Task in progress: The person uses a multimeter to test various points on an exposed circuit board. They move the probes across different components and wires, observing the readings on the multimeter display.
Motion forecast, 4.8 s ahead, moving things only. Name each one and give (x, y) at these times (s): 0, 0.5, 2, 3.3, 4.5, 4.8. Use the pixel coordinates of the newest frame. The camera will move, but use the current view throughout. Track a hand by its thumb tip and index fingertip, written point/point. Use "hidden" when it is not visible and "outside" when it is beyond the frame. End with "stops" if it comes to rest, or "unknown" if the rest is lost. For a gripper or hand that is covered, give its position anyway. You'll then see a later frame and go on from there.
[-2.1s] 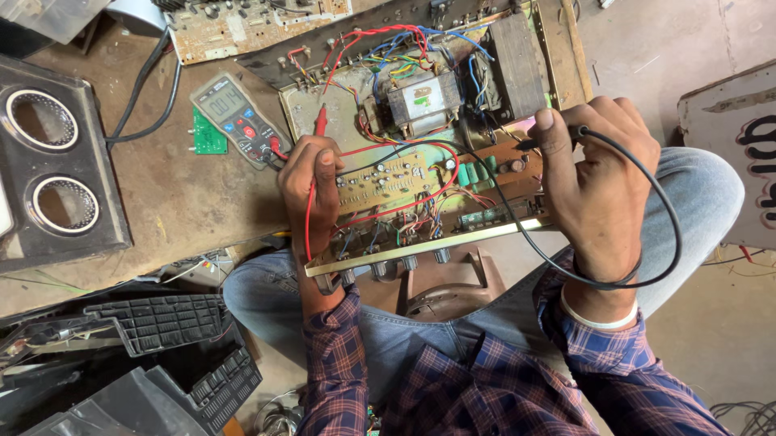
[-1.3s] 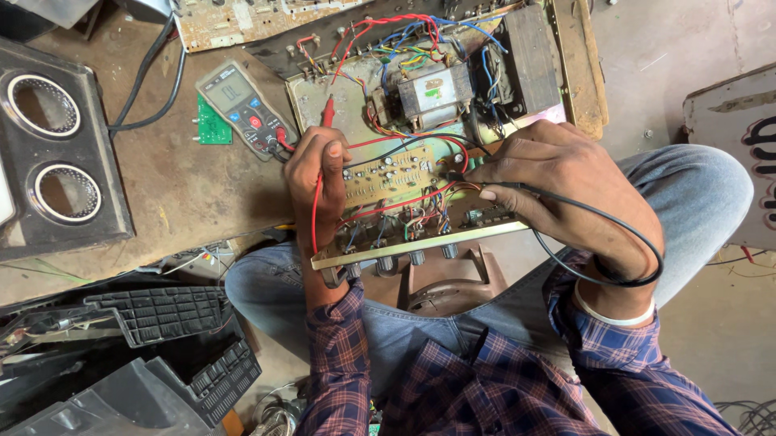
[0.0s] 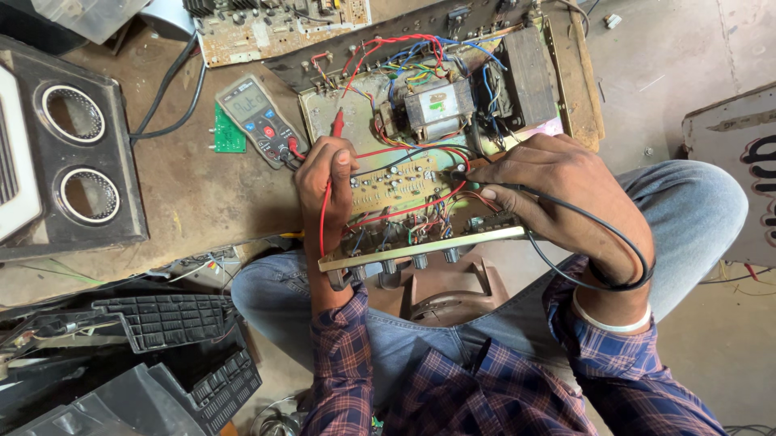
right hand: (490, 197)/(491, 187) (490, 202)/(485, 190) (474, 197)/(480, 181) (477, 197)/(474, 179) (477, 199)/(476, 181) (475, 201)/(480, 187)

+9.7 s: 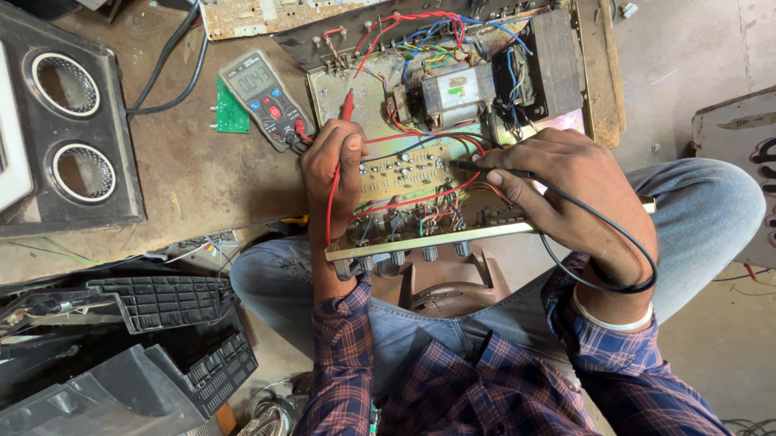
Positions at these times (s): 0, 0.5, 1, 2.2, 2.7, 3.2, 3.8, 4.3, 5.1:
right hand: (493, 182)/(497, 168) (493, 176)/(495, 160) (493, 175)/(497, 159) (491, 183)/(489, 162) (492, 184)/(481, 161) (491, 183)/(480, 160) (492, 180)/(483, 154) stops

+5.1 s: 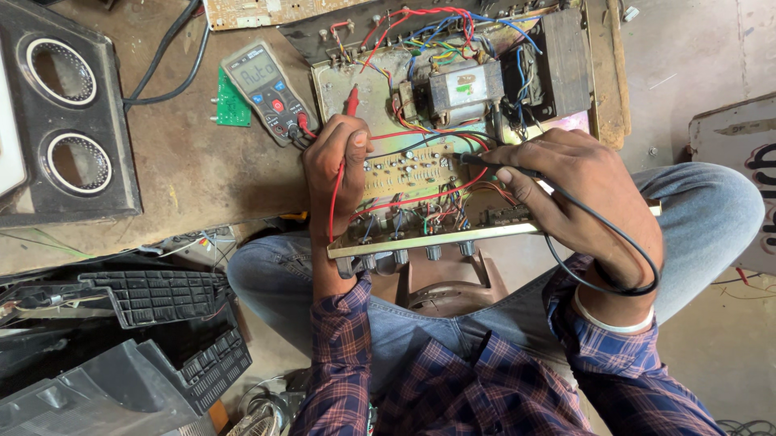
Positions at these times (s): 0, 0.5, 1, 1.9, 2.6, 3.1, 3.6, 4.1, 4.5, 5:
right hand: (501, 176)/(494, 157) (505, 176)/(494, 157) (509, 169)/(496, 152) (507, 171)/(514, 162) (510, 175)/(515, 167) (508, 178)/(512, 168) stops

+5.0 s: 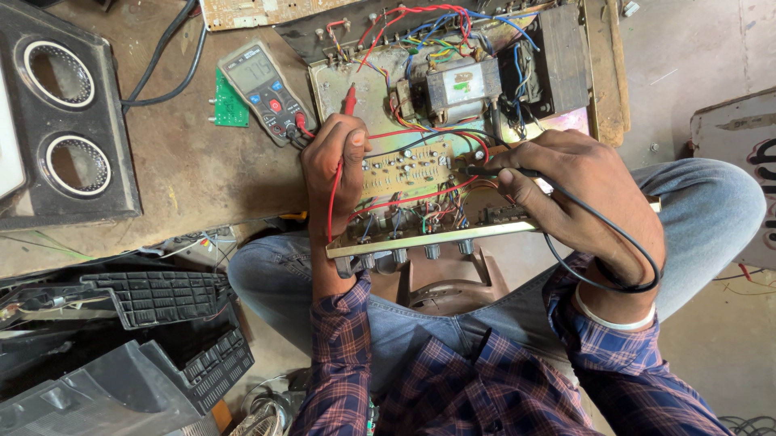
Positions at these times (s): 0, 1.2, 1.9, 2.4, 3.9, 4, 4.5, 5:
black multimeter probe: (500, 171) (491, 179) (489, 181) (490, 179) (488, 174) (489, 176) (485, 172) (510, 155)
right hand: (502, 180)/(508, 170) (496, 191)/(502, 181) (496, 195)/(498, 180) (497, 193)/(498, 182) (500, 190)/(490, 173) (498, 192)/(488, 174) (502, 199)/(481, 166) (518, 170)/(510, 146)

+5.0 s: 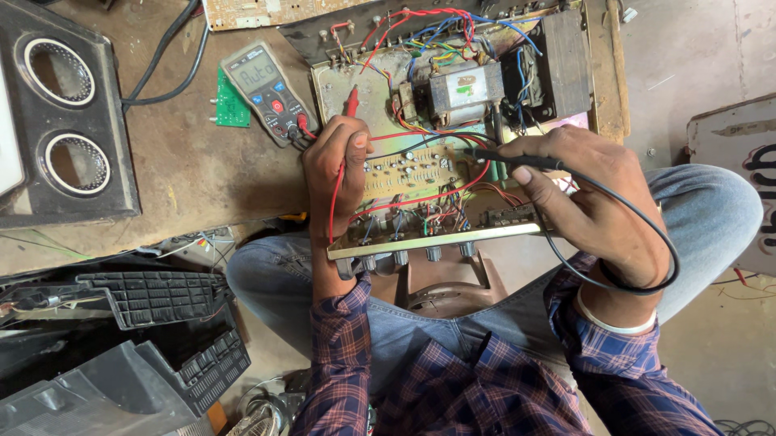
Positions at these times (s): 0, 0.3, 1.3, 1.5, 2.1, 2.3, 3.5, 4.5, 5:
black multimeter probe: (513, 159) (507, 160) (498, 167) (489, 157) (478, 164) stops
right hand: (521, 174)/(512, 149) (510, 182)/(497, 152) (511, 184)/(503, 158) (513, 183)/(501, 149) (510, 191)/(491, 158) stops

